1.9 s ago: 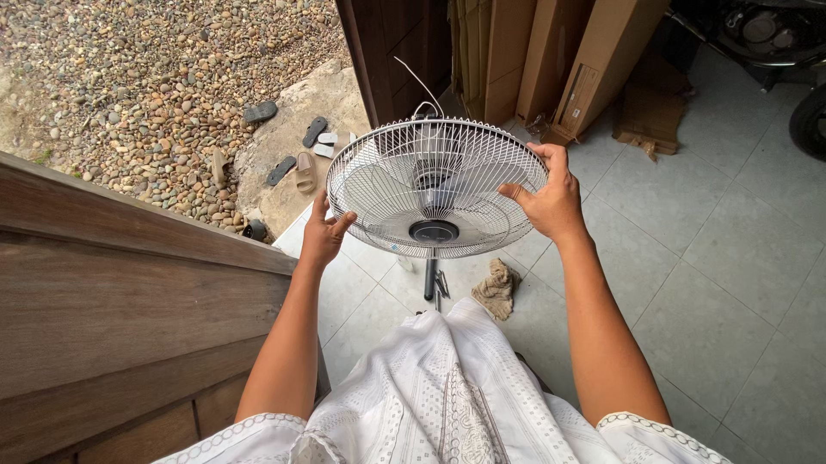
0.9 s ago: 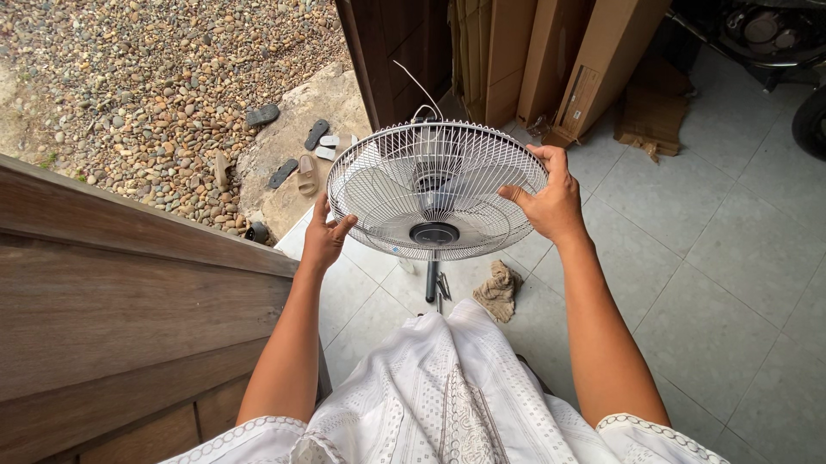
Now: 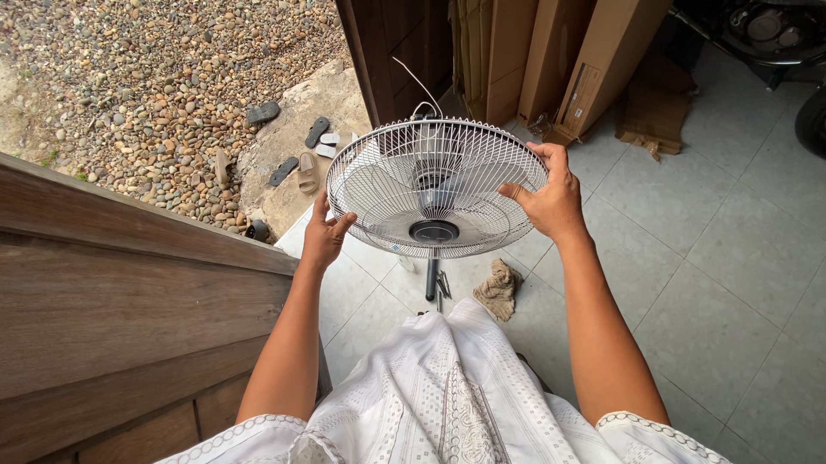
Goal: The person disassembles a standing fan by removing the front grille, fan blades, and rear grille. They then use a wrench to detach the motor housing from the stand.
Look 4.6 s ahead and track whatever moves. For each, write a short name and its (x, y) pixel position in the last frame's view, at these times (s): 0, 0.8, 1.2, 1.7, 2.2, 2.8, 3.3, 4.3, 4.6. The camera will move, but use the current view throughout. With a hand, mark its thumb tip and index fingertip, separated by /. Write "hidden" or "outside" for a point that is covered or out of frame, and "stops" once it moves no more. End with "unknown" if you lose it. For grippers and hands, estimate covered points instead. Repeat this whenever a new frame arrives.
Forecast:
white wire front grille: (435, 200) (435, 200) (435, 205) (430, 219) (381, 291) (300, 318) (327, 304) (342, 313) (357, 309)
left hand: (355, 214)/(326, 188) (356, 213)/(326, 188) (355, 220)/(327, 195) (349, 238)/(320, 213) (292, 286)/(306, 279) (291, 326)/(310, 326) (329, 339)/(319, 340) (343, 354)/(338, 361) (343, 356)/(337, 359)
right hand: (496, 190)/(533, 148) (495, 189)/(534, 148) (494, 197)/(534, 154) (485, 217)/(530, 175) (413, 271)/(434, 269) (307, 324)/(322, 318) (339, 332)/(329, 324) (414, 288)/(414, 284) (418, 288)/(419, 279)

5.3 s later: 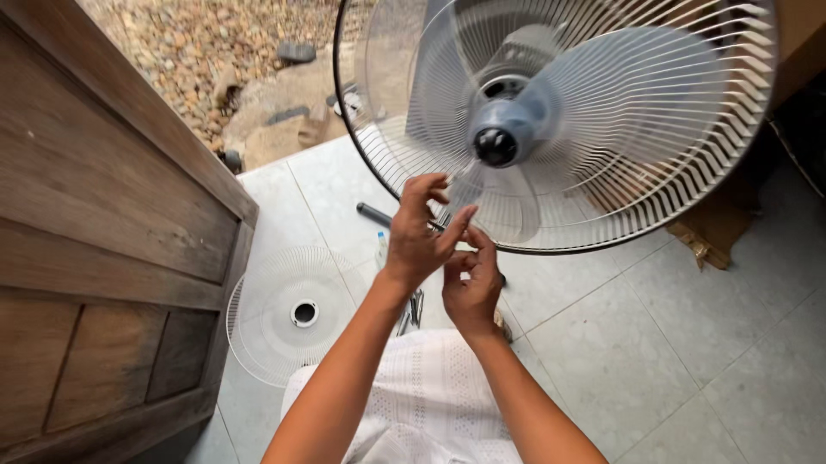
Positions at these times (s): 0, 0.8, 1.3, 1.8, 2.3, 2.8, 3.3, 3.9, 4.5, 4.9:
translucent three-blade propeller: (508, 126) (528, 118) (531, 120) (525, 122) (521, 122) (515, 122) (514, 122) (522, 129) stops
left hand: (470, 210)/(441, 174) (539, 156)/(478, 145) (496, 133)/(493, 175) (530, 154)/(484, 159) (526, 149)/(484, 166) (515, 144)/(479, 163) (510, 135)/(490, 174) (523, 161)/(480, 155) (525, 149)/(486, 162) (509, 137)/(498, 181)
right hand: (451, 253)/(467, 229) (505, 178)/(505, 165) (510, 173)/(508, 170) (514, 178)/(513, 180) (514, 177)/(519, 177) (509, 179)/(515, 180) (511, 179)/(513, 177) (517, 185)/(521, 184) (516, 183)/(521, 183) (526, 183)/(529, 185)

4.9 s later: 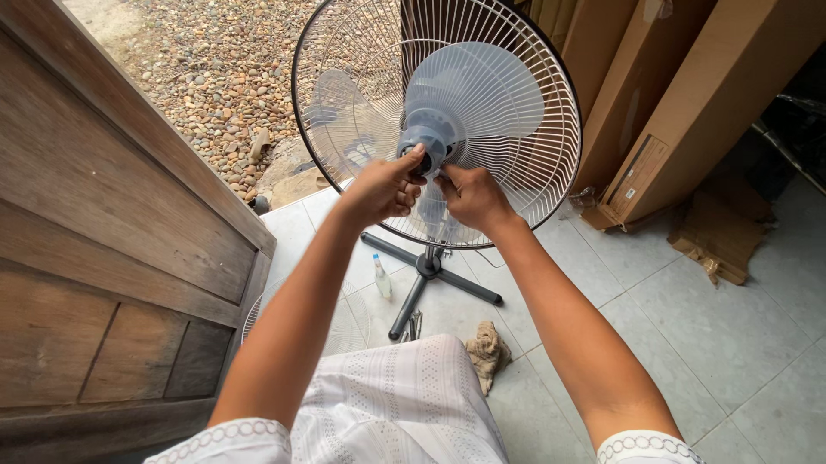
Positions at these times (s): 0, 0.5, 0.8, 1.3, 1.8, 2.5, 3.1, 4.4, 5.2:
translucent three-blade propeller: (429, 137) (424, 144) (423, 144) (426, 144) (423, 134) (409, 130) (429, 116) (426, 139) (424, 144)
small black blade cap: (414, 160) (406, 162) (405, 160) (408, 162) (409, 155) (396, 155) (420, 152) (407, 183) (407, 170)
left hand: (417, 147)/(419, 183) (420, 160)/(401, 184) (421, 163)/(402, 187) (425, 166)/(404, 190) (344, 138)/(356, 171) (393, 122)/(386, 107) (410, 118)/(422, 106) (406, 145)/(425, 140) (410, 143)/(426, 141)
right hand: (438, 182)/(442, 184) (428, 190)/(435, 190) (426, 189)/(435, 192) (428, 190)/(438, 195) (449, 191)/(455, 175) (398, 151)/(381, 173) (404, 151)/(413, 176) (425, 204)/(408, 196) (425, 175)/(421, 186)

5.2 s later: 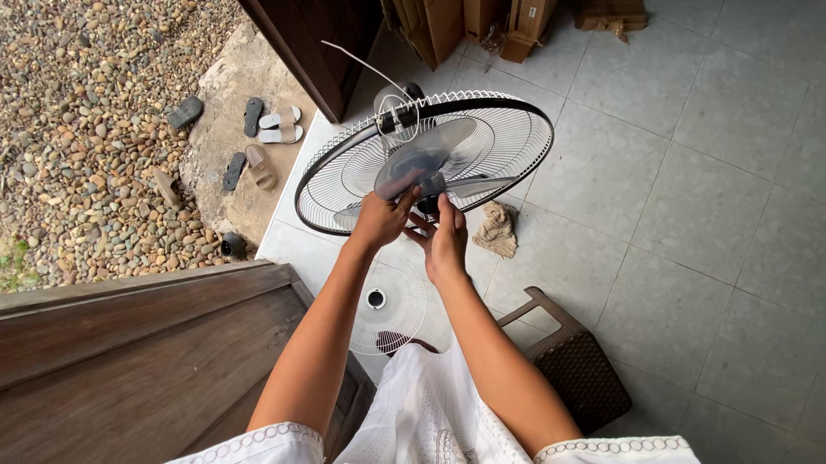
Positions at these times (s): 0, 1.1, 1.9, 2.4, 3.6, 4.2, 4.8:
translucent three-blade propeller: (425, 178) (420, 179) (429, 182) (424, 186) (425, 227) (382, 309) (392, 290)
small black blade cap: (430, 206) (430, 210) (438, 211) (433, 214) (468, 254) (420, 273) (409, 259)
left hand: (419, 190)/(423, 173) (416, 194)/(417, 177) (425, 194)/(424, 184) (426, 195)/(425, 191) (412, 242)/(416, 226) (370, 314)/(367, 313) (380, 289)/(380, 290)
right hand: (442, 197)/(433, 195) (454, 206)/(428, 210) (452, 207)/(432, 210) (448, 198)/(429, 206) (467, 231)/(463, 254) (414, 276)/(422, 275) (408, 265)/(406, 255)

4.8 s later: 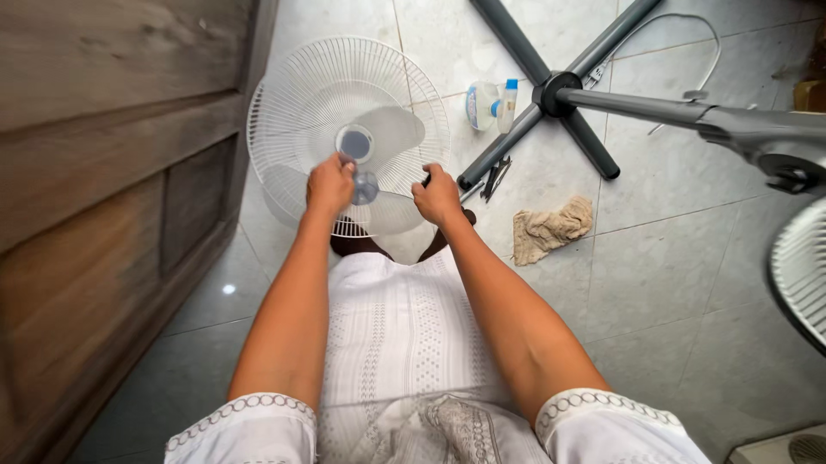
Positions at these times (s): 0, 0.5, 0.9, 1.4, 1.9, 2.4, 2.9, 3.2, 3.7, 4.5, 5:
translucent three-blade propeller: (363, 186) (363, 165) (349, 187) stops
small black blade cap: (427, 182) (413, 161) hidden hidden hidden hidden hidden hidden hidden (391, 173) (391, 173)
left hand: (350, 164)/(348, 163) (359, 159)/(342, 136) (508, 203)/(484, 171) unknown
right hand: (416, 182)/(428, 166) (414, 178)/(418, 147) (506, 238)/(519, 210) unknown

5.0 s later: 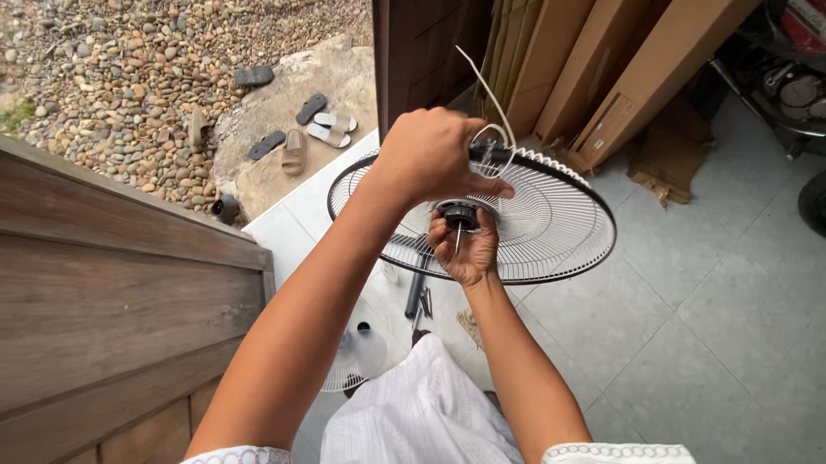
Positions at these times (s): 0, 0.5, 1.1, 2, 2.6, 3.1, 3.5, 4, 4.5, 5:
left hand: (511, 200)/(485, 138) (462, 173)/(449, 168) (459, 182)/(455, 178) (459, 175)/(458, 173) (460, 173)/(460, 171) (456, 173)/(458, 172) (460, 172)/(456, 174) (462, 167)/(457, 172) stops
right hand: (483, 211)/(435, 212) (458, 219)/(437, 224) (433, 226)/(438, 229) (475, 232)/(450, 235) (452, 221)/(455, 230) (487, 250)/(481, 247) (500, 248)/(495, 254) (479, 242)/(463, 246) (477, 227)/(450, 235) (483, 224)/(468, 231)

